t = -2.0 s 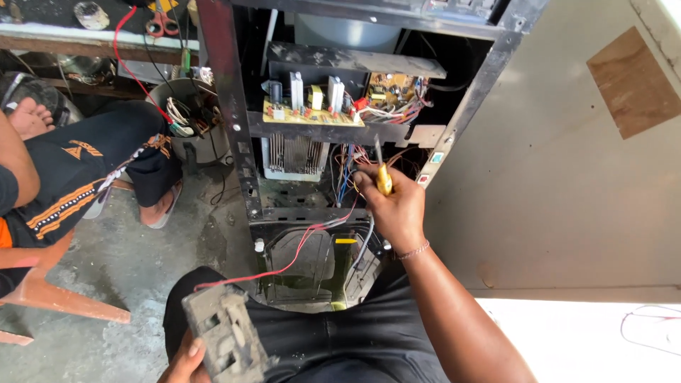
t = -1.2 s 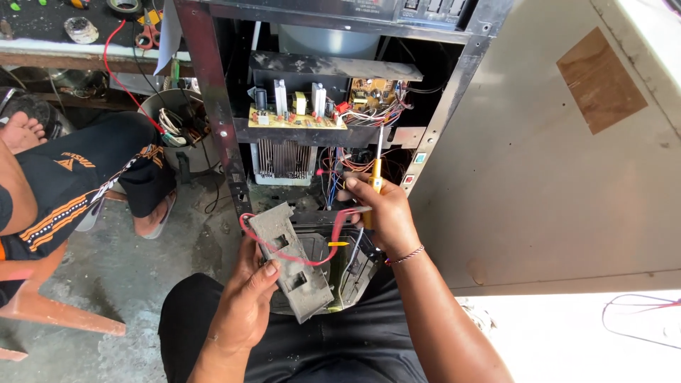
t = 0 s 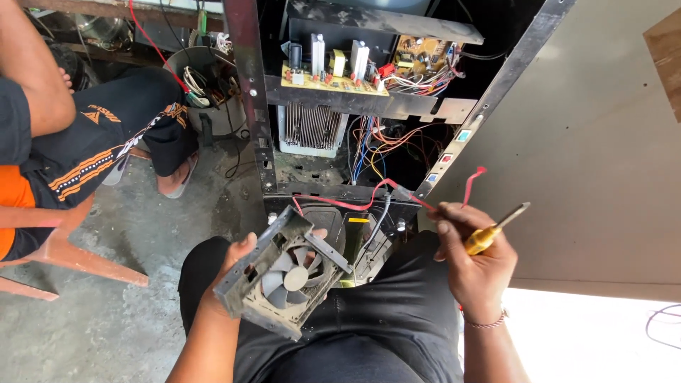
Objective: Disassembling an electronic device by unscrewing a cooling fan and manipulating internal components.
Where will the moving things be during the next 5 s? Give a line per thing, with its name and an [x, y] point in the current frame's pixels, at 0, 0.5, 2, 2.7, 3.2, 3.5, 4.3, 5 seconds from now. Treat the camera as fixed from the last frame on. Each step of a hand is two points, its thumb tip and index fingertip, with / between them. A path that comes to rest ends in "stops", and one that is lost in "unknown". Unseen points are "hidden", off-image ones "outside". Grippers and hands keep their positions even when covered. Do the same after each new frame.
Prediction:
dusty cooling fan in metal bracket: [285, 274] [310, 261] [340, 273] [370, 240] [375, 238] stops
yellow-handled screwdriver: [487, 236] [443, 254] [412, 258] [433, 282] [437, 246] [436, 239] [423, 245] [425, 245]
left hand: [257, 234]/[308, 232] [272, 215]/[333, 224] [308, 240]/[346, 254] [321, 238]/[350, 219] [339, 262]/[335, 232] [349, 268]/[337, 241] [331, 259]/[334, 239] [310, 249]/[286, 208]
right hand: [444, 226]/[449, 216] [416, 255]/[417, 242] [387, 262]/[385, 240] [400, 279]/[400, 269] [414, 249]/[418, 246] [415, 244]/[411, 232] [410, 252]/[408, 246] [412, 254]/[411, 249]

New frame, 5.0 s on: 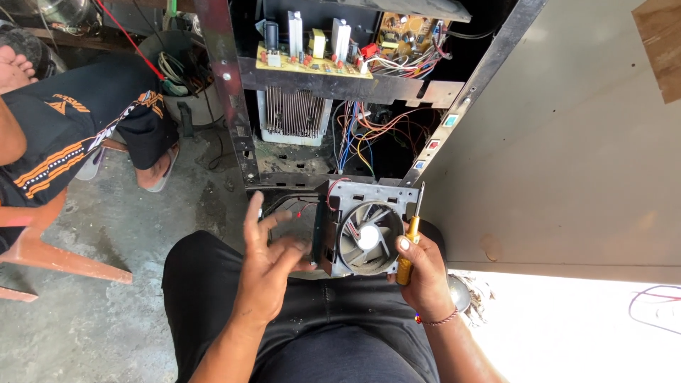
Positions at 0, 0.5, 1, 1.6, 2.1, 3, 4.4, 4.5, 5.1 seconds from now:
dusty cooling fan in metal bracket: [366, 230] [358, 234] [357, 234] [359, 234] [358, 236] [355, 239] [352, 243] [351, 243] [344, 243]
yellow-handled screwdriver: [412, 233] [408, 235] [408, 237] [410, 237] [414, 237] [414, 238] [411, 241] [410, 241] [403, 247]
left hand: [295, 242]/[268, 200] [333, 264]/[315, 218] [332, 262]/[318, 220] [334, 262]/[320, 221] [331, 263]/[317, 217] [328, 264]/[313, 218] [324, 265]/[312, 218] [324, 265]/[312, 218] [339, 263]/[309, 214]
right hand: [399, 243]/[398, 237] [393, 244]/[384, 237] [393, 244]/[383, 234] [393, 246]/[386, 227] [393, 249]/[390, 223] [390, 255]/[392, 224] [385, 258]/[388, 225] [385, 258]/[388, 225] [375, 264]/[383, 225]

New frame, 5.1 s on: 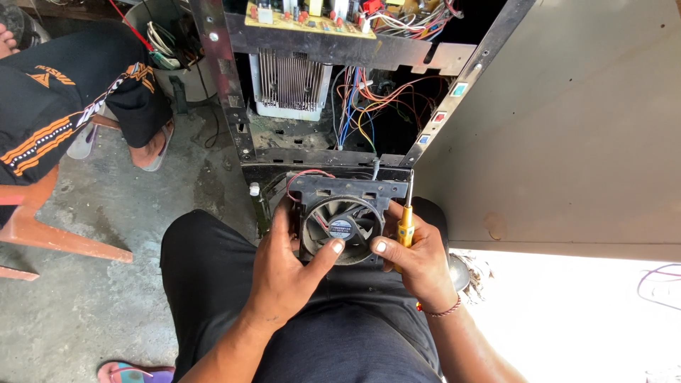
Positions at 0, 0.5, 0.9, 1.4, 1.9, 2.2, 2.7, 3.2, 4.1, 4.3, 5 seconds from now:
dusty cooling fan in metal bracket: [344, 221] [342, 221] [342, 221] [342, 220] [342, 221] [342, 220] [341, 220] [341, 220] [342, 218] [342, 217] [346, 202]
yellow-handled screwdriver: [405, 226] [404, 225] [405, 225] [404, 225] [404, 225] [404, 225] [403, 225] [401, 225] [403, 223] [402, 221] [408, 206]
left hand: [338, 242]/[307, 190] [330, 236]/[304, 188] [330, 236]/[303, 187] [331, 235]/[304, 188] [331, 235]/[304, 189] [332, 235]/[307, 189] [326, 233]/[307, 190] [320, 228]/[306, 189] [321, 223]/[307, 190] [320, 223]/[306, 188] [323, 220]/[309, 173]
right hand: [375, 243]/[384, 204] [371, 242]/[384, 202] [371, 241]/[384, 201] [371, 241]/[382, 202] [371, 242]/[384, 203] [371, 240]/[384, 203] [370, 242]/[383, 204] [369, 242]/[382, 205] [370, 237]/[383, 204] [370, 236]/[384, 203] [380, 218]/[385, 188]

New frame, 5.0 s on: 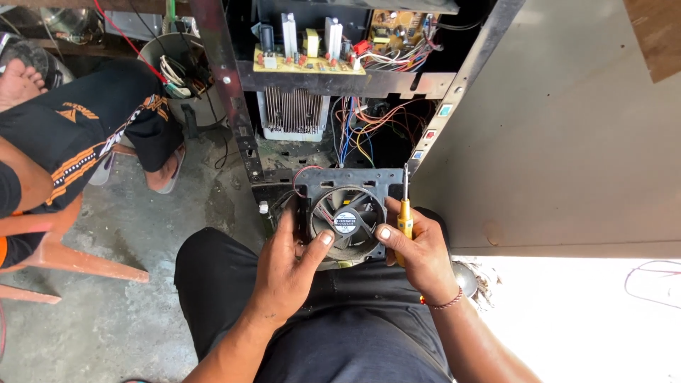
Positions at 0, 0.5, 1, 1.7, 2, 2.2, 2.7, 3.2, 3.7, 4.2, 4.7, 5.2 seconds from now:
dusty cooling fan in metal bracket: [347, 217] [347, 208] [349, 215] [347, 211] [348, 210] [349, 208] [346, 205] [336, 211] [321, 213] [309, 231] [323, 253] [317, 255]
yellow-handled screwdriver: [405, 217] [411, 206] [408, 214] [407, 210] [408, 209] [408, 207] [406, 205] [403, 209] [381, 254] [405, 250] [404, 213] [403, 223]
left hand: [327, 234]/[313, 192] [317, 234]/[312, 190] [321, 242]/[304, 194] [322, 239]/[303, 191] [324, 236]/[308, 190] [324, 233]/[309, 189] [320, 231]/[306, 187] [314, 226]/[309, 185] [276, 225]/[309, 197] [278, 230]/[300, 193] [287, 249]/[324, 218] [283, 252]/[315, 186]
right hand: [379, 230]/[384, 202] [382, 221]/[387, 192] [384, 224]/[386, 200] [383, 222]/[382, 200] [383, 220]/[383, 199] [384, 217]/[384, 196] [381, 215]/[383, 191] [367, 235]/[384, 213] [358, 246]/[361, 220] [364, 250]/[370, 220] [371, 222]/[364, 204] [369, 229]/[364, 213]

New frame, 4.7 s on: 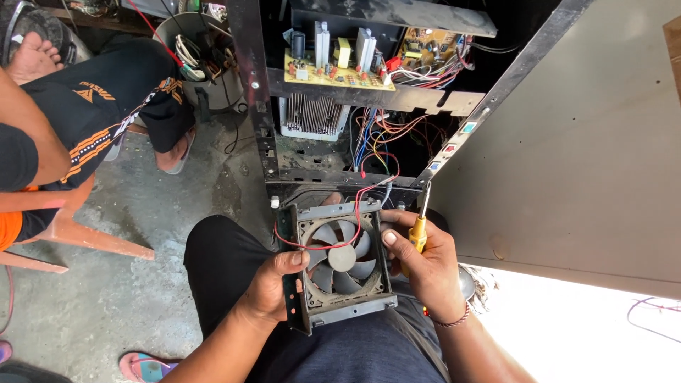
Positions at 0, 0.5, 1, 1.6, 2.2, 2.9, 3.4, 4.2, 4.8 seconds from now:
dusty cooling fan in metal bracket: [337, 263] [333, 266] [332, 267] [333, 266] [334, 267] [332, 258] [323, 241] [325, 241] [352, 261]
yellow-handled screwdriver: [419, 230] [418, 239] [415, 238] [414, 237] [417, 221] [420, 228] [422, 276] [407, 278] [463, 279]
left hand: [305, 258]/[341, 227] [305, 267]/[335, 198] [302, 267]/[333, 199] [304, 270]/[334, 200] [304, 266]/[335, 202] [311, 253]/[329, 212] [297, 235]/[312, 223] [303, 236]/[315, 222] [308, 260]/[319, 234]
right hand: [386, 236]/[380, 216] [384, 242]/[379, 225] [381, 243]/[377, 226] [381, 242]/[376, 227] [390, 228]/[381, 209] [390, 241]/[386, 216] [379, 283]/[385, 253] [379, 268]/[376, 258] [417, 272]/[420, 264]

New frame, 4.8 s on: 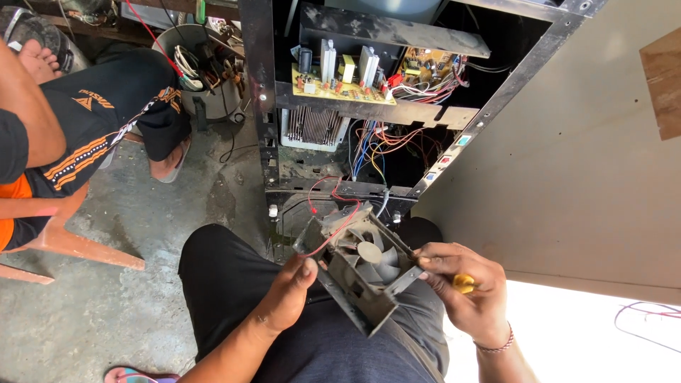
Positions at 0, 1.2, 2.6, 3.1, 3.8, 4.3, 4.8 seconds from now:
dusty cooling fan in metal bracket: [356, 266] [382, 185] [390, 180] [391, 180] [393, 176] stops
yellow-handled screwdriver: [464, 283] [426, 228] [414, 231] [408, 229] [425, 221] [423, 223] [432, 226]
left hand: [313, 264]/[323, 239] [360, 198]/[342, 187] [361, 177]/[353, 163] [374, 179]/[362, 160] [368, 184]/[352, 174] [370, 186]/[357, 182] [378, 189]/[358, 179]
right hand: [419, 276]/[422, 269] [409, 213]/[409, 216] [396, 222]/[394, 217] [394, 220]/[389, 220] [409, 210]/[406, 207] [413, 213]/[411, 209] [419, 220]/[422, 206]

